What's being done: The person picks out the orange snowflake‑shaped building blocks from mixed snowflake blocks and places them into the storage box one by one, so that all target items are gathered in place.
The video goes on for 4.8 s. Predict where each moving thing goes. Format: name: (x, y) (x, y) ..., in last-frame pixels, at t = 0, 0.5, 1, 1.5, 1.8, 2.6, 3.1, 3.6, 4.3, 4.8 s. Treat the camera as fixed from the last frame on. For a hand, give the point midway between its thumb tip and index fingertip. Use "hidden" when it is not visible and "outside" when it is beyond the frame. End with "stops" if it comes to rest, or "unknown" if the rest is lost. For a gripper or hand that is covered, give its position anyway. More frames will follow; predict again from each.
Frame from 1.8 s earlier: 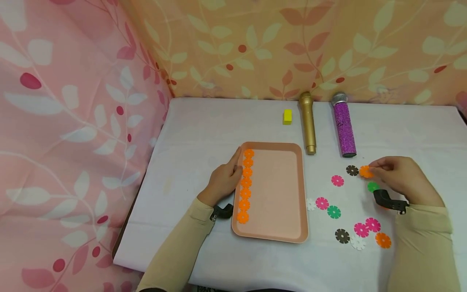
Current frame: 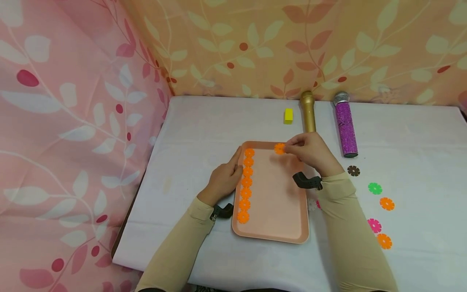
orange snowflake block: (280, 148) (265, 150) (261, 154) stops
right hand: (284, 149) (269, 151) (264, 154) (264, 153) (265, 154) (267, 151) (283, 155) (301, 163) (354, 177) (394, 197)

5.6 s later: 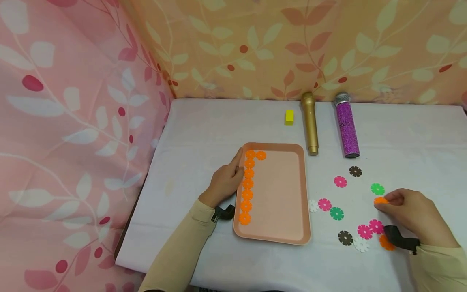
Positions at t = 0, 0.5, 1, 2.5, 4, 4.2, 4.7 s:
orange snowflake block: (380, 203) (361, 197) (343, 183) (277, 163) (260, 165) stops
right hand: (386, 205) (371, 198) (351, 185) (281, 164) (265, 166) stops

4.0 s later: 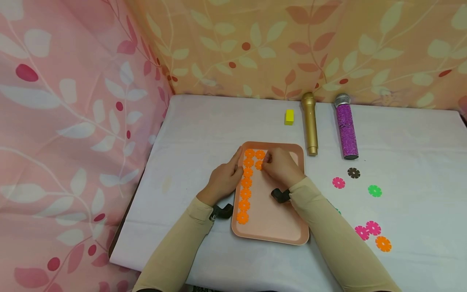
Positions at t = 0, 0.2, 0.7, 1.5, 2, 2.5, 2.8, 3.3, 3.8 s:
right hand: (264, 166) (265, 166) (264, 165) (265, 164) (275, 169) (289, 174) (301, 180) (331, 197) (363, 217)

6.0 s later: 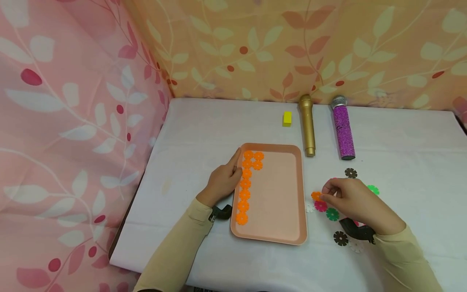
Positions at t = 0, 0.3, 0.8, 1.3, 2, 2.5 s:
orange snowflake block: (317, 196) (301, 186) (279, 175) (264, 172) (255, 175) (256, 174)
right hand: (322, 199) (307, 189) (285, 179) (268, 175) (261, 177) (261, 177)

